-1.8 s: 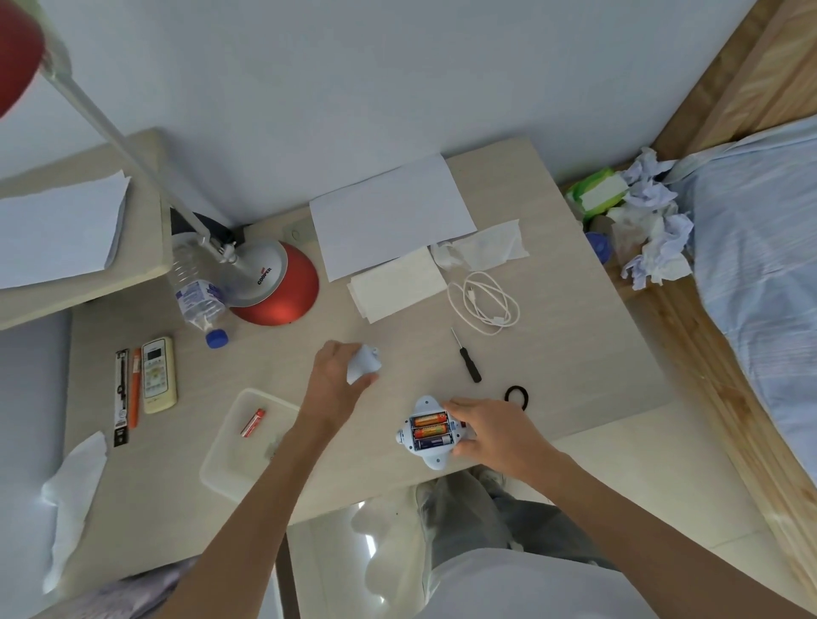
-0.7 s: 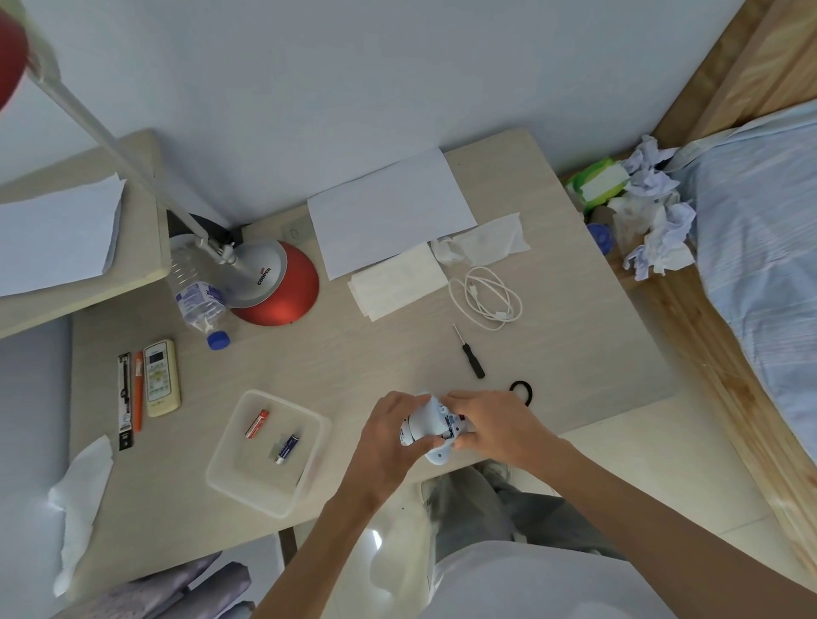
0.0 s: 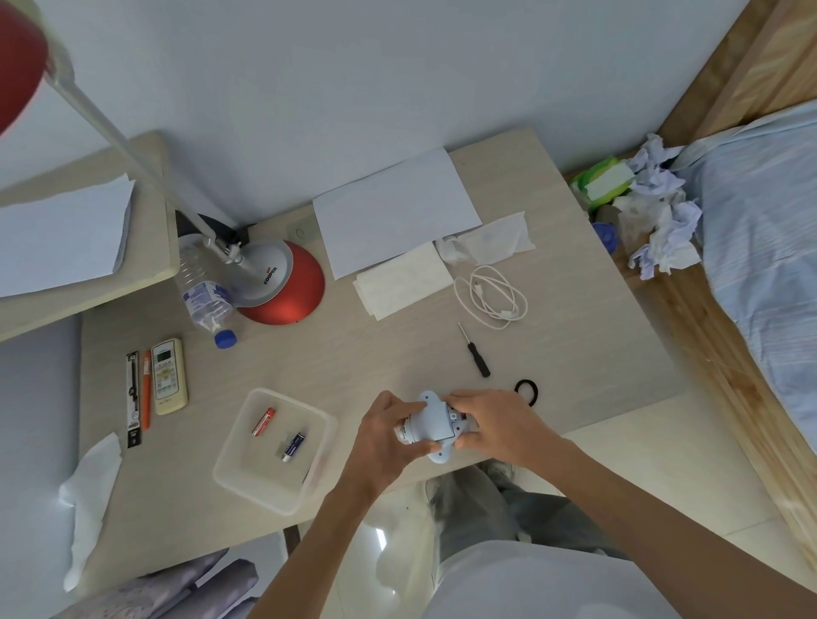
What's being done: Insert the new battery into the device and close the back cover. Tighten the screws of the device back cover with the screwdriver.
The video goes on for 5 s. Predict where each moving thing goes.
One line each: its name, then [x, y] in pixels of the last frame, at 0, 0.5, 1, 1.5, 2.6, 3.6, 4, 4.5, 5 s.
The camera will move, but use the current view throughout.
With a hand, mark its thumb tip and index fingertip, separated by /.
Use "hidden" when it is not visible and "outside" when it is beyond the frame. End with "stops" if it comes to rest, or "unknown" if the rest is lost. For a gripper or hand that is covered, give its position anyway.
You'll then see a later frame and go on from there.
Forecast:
small black screwdriver: [476, 355] [476, 355] [476, 355] [476, 355] [471, 350] [488, 417] [485, 411] stops
right hand: [453, 437]/[448, 410] [446, 455]/[443, 416] [440, 420]/[439, 415] [446, 422]/[445, 420] [473, 349]/[484, 357] [488, 411]/[486, 415] [487, 407]/[484, 411] [487, 406]/[485, 412] [492, 415]/[490, 418]

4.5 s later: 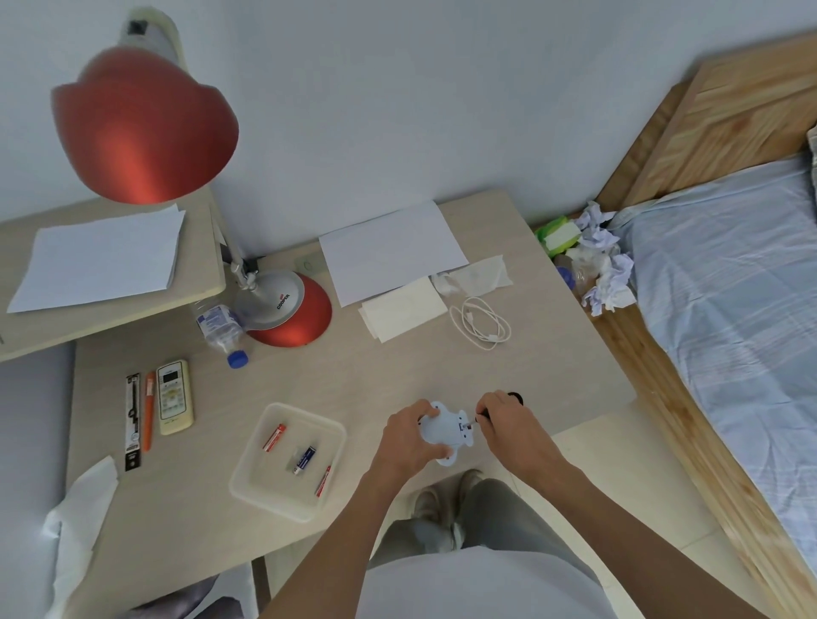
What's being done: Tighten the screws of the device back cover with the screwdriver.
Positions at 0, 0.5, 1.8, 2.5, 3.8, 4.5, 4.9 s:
light blue bear-shaped device: [447, 430] [448, 431] [451, 431] [451, 430] [452, 430] [421, 405] [411, 402]
small black screwdriver: [483, 415] [481, 420] [483, 420] [486, 423] [485, 420] [501, 381] [474, 375]
left hand: [454, 451]/[437, 415] [455, 450]/[438, 414] [459, 451]/[443, 409] [460, 451]/[440, 411] [463, 452]/[447, 412] [433, 424]/[417, 388] [420, 418]/[404, 386]
right hand: [485, 412]/[483, 418] [488, 422]/[487, 423] [483, 418]/[487, 421] [488, 426]/[482, 422] [486, 421]/[481, 418] [500, 378]/[501, 378] [477, 379]/[478, 383]

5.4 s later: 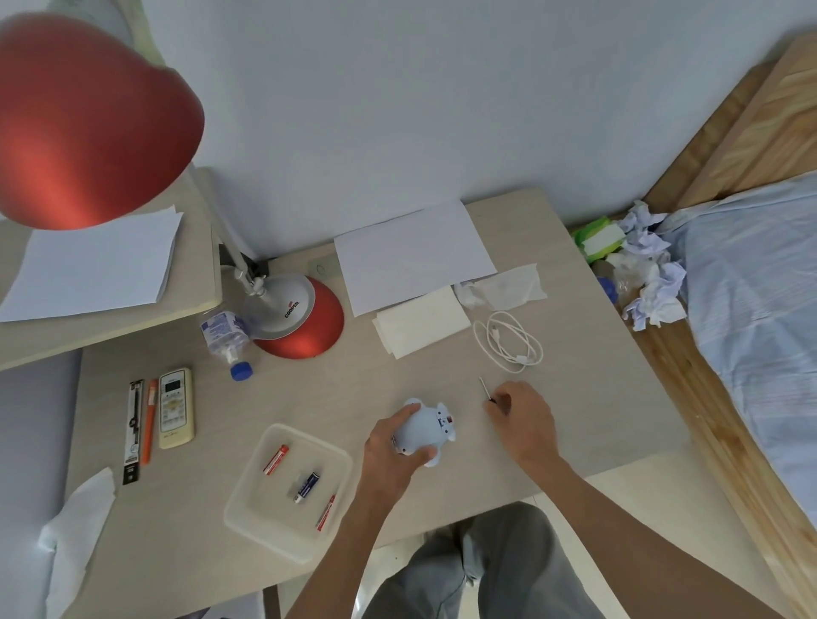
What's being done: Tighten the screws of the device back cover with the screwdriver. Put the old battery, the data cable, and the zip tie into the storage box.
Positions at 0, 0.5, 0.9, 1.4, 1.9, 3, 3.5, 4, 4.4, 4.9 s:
coiled white data cable: [508, 342] [508, 342] [508, 342] [508, 346] [508, 341] [268, 431] [273, 455] [288, 469] [309, 486] [309, 486]
black loop tie: [546, 436] [546, 436] [546, 436] [543, 432] [545, 428] [367, 458] [313, 479] [317, 479] [331, 505] [332, 504]
left hand: [435, 449]/[416, 408] [433, 432]/[419, 388] [478, 367]/[512, 320] [472, 358]/[511, 335] [470, 344]/[496, 334] [248, 475]/[259, 475] [255, 492]/[258, 478] [268, 504]/[270, 493] [257, 504]/[249, 481] [240, 473]/[237, 445]
right hand: [492, 402]/[498, 404] [552, 419]/[561, 414] [534, 450]/[552, 421] [535, 442]/[536, 435] [544, 438]/[537, 433] [385, 459]/[376, 459] [332, 481]/[323, 475] [335, 484]/[327, 482] [339, 492]/[337, 478] [386, 466]/[390, 447]

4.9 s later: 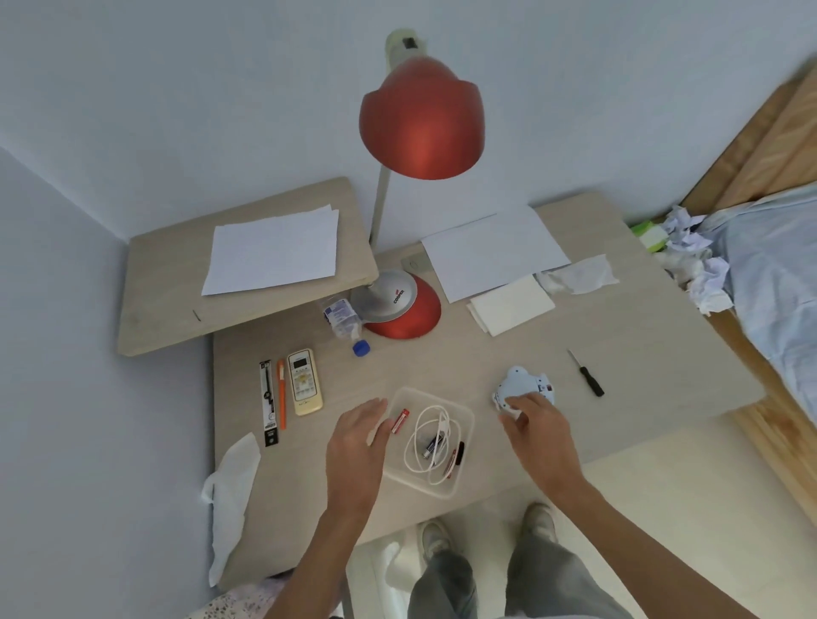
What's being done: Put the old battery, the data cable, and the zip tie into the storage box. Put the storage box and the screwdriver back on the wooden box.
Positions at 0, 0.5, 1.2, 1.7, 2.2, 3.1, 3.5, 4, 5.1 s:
small black screwdriver: [588, 376] [588, 376] [576, 372] [568, 379] [622, 321] outside hidden hidden hidden
coiled white data cable: [433, 443] [433, 443] [433, 443] [430, 416] [516, 352] outside outside hidden hidden
black loop tie: [460, 453] [460, 453] [460, 453] [462, 418] [571, 355] outside outside hidden hidden
clear plastic storage box: [425, 442] [425, 442] [427, 445] [423, 418] [507, 354] outside outside hidden hidden
left hand: [390, 421]/[383, 399] [401, 435]/[402, 394] [387, 446]/[397, 407] [372, 439]/[388, 393] [440, 382]/[475, 321] outside outside unknown
right hand: [506, 418]/[507, 403] [575, 405]/[581, 370] [589, 395]/[581, 380] [571, 381]/[573, 366] [624, 333]/[606, 308] outside unknown

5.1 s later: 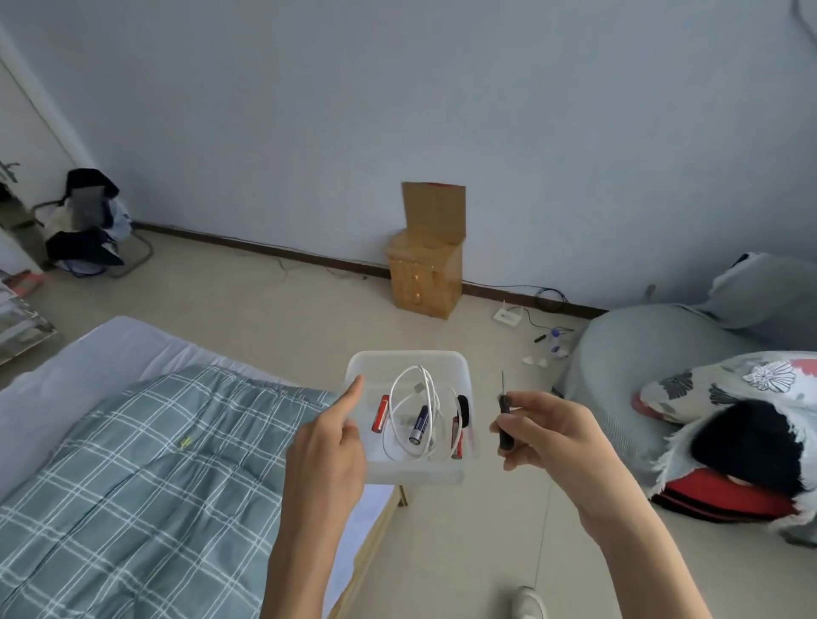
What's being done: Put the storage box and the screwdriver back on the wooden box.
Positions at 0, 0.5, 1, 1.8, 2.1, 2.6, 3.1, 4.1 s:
small black screwdriver: [504, 416] [519, 271] [469, 214] [412, 164] [403, 146] [406, 166] [423, 221] [434, 250]
coiled white data cable: [419, 411] [449, 288] [424, 232] [384, 180] [377, 162] [392, 173] [408, 215] [418, 248]
black loop tie: [463, 410] [479, 287] [446, 232] [401, 183] [393, 165] [406, 177] [419, 219] [427, 252]
clear plastic storage box: [410, 416] [449, 274] [422, 219] [381, 167] [373, 150] [388, 163] [405, 208] [415, 243]
left hand: [341, 420]/[360, 369] [403, 284]/[408, 250] [390, 229]/[393, 209] [359, 173]/[365, 163] [354, 155]/[359, 144] [371, 163]/[378, 157] [394, 207]/[399, 203] [405, 244]/[409, 240]
right hand: [509, 423]/[501, 408] [522, 273]/[517, 266] [472, 216]/[468, 212] [412, 165]/[411, 164] [403, 147]/[401, 146] [405, 166]/[407, 165] [423, 220]/[425, 220] [433, 252]/[435, 251]

